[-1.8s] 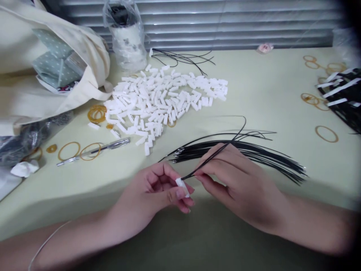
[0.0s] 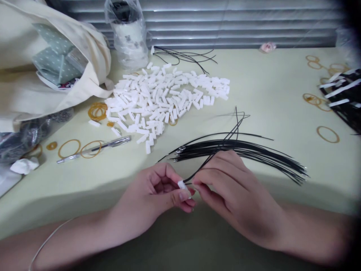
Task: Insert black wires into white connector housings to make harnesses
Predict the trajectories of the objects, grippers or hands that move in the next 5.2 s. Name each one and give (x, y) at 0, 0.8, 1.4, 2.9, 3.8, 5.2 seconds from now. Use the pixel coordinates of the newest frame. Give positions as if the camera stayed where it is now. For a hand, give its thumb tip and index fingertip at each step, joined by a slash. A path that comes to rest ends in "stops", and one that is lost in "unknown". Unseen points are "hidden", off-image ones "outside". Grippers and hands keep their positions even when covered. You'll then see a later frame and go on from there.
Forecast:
white connector housing with black wires: (184, 189) (184, 189) (187, 199) (185, 190) (183, 190) (183, 185)
left hand: (193, 195)/(181, 189) (193, 194)/(181, 189) (196, 205)/(187, 203) (194, 192)/(183, 189) (194, 196)/(182, 193) (191, 187)/(181, 185)
right hand: (197, 182)/(197, 189) (200, 178)/(200, 185) (221, 190)/(216, 187) (199, 174)/(206, 184) (198, 182)/(203, 191) (203, 170)/(204, 179)

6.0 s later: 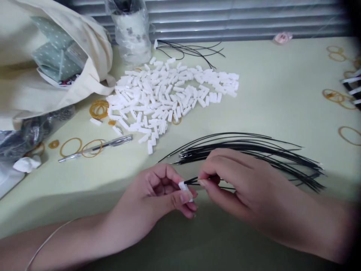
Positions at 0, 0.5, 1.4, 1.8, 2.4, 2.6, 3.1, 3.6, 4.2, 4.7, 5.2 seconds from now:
black wire: hidden hidden hidden hidden (259, 140) (259, 169) (256, 177) (257, 188) hidden hidden hidden
black wire: hidden hidden hidden hidden hidden hidden hidden hidden (258, 142) (254, 179) (255, 180)
left hand: (196, 193)/(184, 190) (196, 193)/(184, 190) (198, 196)/(184, 193) (198, 199)/(184, 194) (197, 197)/(184, 194) (195, 191)/(184, 189) (194, 192)/(183, 189) (196, 195)/(185, 194) (193, 188)/(182, 187) stops
right hand: (205, 178)/(207, 188) (208, 177)/(211, 190) (200, 178)/(203, 190) (204, 152)/(204, 155) (209, 145)/(209, 151) (216, 166)/(216, 172) (210, 173)/(212, 184) (203, 178)/(206, 190) (211, 142)/(211, 146) (209, 187)/(211, 197) (207, 187)/(210, 199)

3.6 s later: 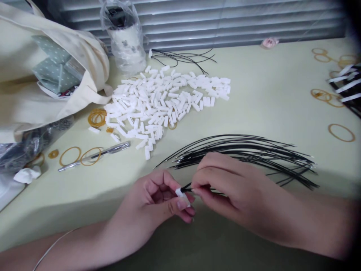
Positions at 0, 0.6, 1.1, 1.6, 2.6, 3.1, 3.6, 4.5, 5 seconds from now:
white connector housing with black wires: (182, 196) (182, 191) (181, 189) (182, 190) (181, 191) (187, 199) (185, 194) (182, 190) (185, 195)
black wire: hidden (249, 144) (247, 179) (248, 180) (244, 181) (239, 183) (239, 183) hidden hidden
black wire: hidden hidden hidden hidden hidden hidden (249, 146) (247, 181) hidden
left hand: (192, 198)/(182, 197) (189, 192)/(179, 190) (188, 188)/(181, 191) (189, 191)/(180, 192) (188, 191)/(180, 191) (195, 200)/(184, 199) (192, 194)/(183, 193) (188, 189)/(182, 189) (193, 196)/(183, 194)
right hand: (198, 181)/(202, 193) (206, 145)/(206, 149) (204, 189)/(208, 199) (203, 189)/(207, 201) (200, 197)/(202, 209) (197, 152)/(197, 155) (197, 153)/(197, 156) (208, 188)/(209, 198) (201, 162)/(202, 164)

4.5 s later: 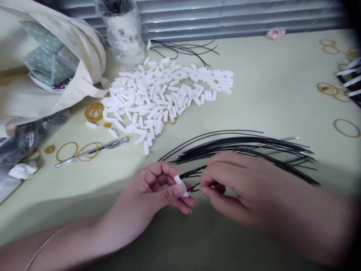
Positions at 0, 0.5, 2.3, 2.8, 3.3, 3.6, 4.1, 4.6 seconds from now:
white connector housing with black wires: (181, 186) (184, 191) (190, 216) (180, 192) (182, 188) (181, 187) (182, 188) (182, 189)
black wire: hidden hidden hidden hidden (252, 140) (250, 174) (251, 175) (249, 177)
left hand: (188, 185)/(181, 185) (192, 192)/(182, 190) (185, 214)/(191, 218) (188, 188)/(186, 180) (192, 192)/(185, 184) (191, 186)/(185, 181) (189, 190)/(181, 187) (192, 188)/(183, 187)
right hand: (208, 184)/(209, 194) (201, 157)/(202, 160) (217, 215)/(213, 185) (237, 191)/(222, 195) (200, 145)/(198, 150) (206, 175)/(209, 186) (204, 174)/(204, 185) (202, 179)/(205, 189)

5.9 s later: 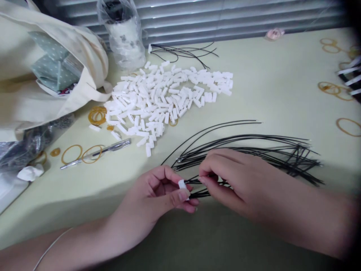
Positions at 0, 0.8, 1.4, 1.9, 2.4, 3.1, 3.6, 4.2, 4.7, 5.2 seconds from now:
white connector housing with black wires: (184, 189) (184, 190) (182, 187) (182, 187) (182, 188) (182, 187) (174, 198) hidden hidden hidden
bundle of loose black wires: (245, 147) (245, 147) (245, 147) (245, 147) (245, 147) (245, 147) (245, 147) (245, 147) (251, 172) (252, 162)
black wire: hidden (248, 144) (246, 165) (247, 167) (246, 171) hidden hidden hidden hidden hidden
left hand: (191, 191)/(183, 188) (193, 191)/(184, 188) (190, 188)/(183, 186) (190, 188)/(182, 185) (190, 189)/(182, 187) (187, 186)/(188, 178) (184, 196)/(188, 193) unknown
right hand: (204, 177)/(205, 185) (199, 146)/(201, 151) (211, 170)/(208, 176) (210, 168)/(210, 179) (204, 174)/(210, 187) (221, 195)/(211, 183) (318, 268)/(286, 268) unknown

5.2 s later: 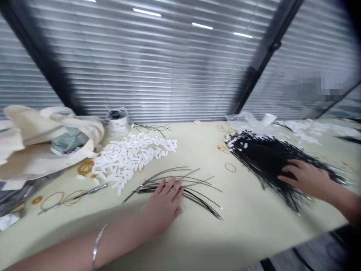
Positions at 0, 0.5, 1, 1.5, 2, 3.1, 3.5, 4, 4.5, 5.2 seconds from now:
white connector housing: hidden hidden (142, 193) (135, 193) (141, 201) (142, 208) (144, 203) (142, 200) stops
bundle of loose black wires: (184, 192) (183, 177) (181, 177) (181, 177) (181, 177) (181, 177) (181, 177) hidden hidden hidden
black wire: hidden hidden hidden (178, 180) (175, 184) (167, 184) (170, 181) (167, 185) stops
few black wires: hidden hidden hidden hidden hidden hidden (173, 177) (165, 184) stops
left hand: (180, 208)/(184, 189) (178, 186)/(180, 178) (141, 198)/(147, 190) (138, 193)/(142, 196) (143, 207)/(145, 198) (147, 212)/(145, 212) (146, 206)/(148, 206) (144, 201)/(146, 200) (144, 201)/(146, 201) (144, 202)/(147, 203)
right hand: (276, 164)/(285, 167) (175, 149)/(177, 148) (141, 192)/(145, 199) (160, 195)/(157, 197) (157, 192)/(157, 195) (150, 199)/(150, 200) (155, 184)/(155, 186) (159, 188)/(156, 189) (160, 188)/(160, 192) (159, 190)/(159, 194)

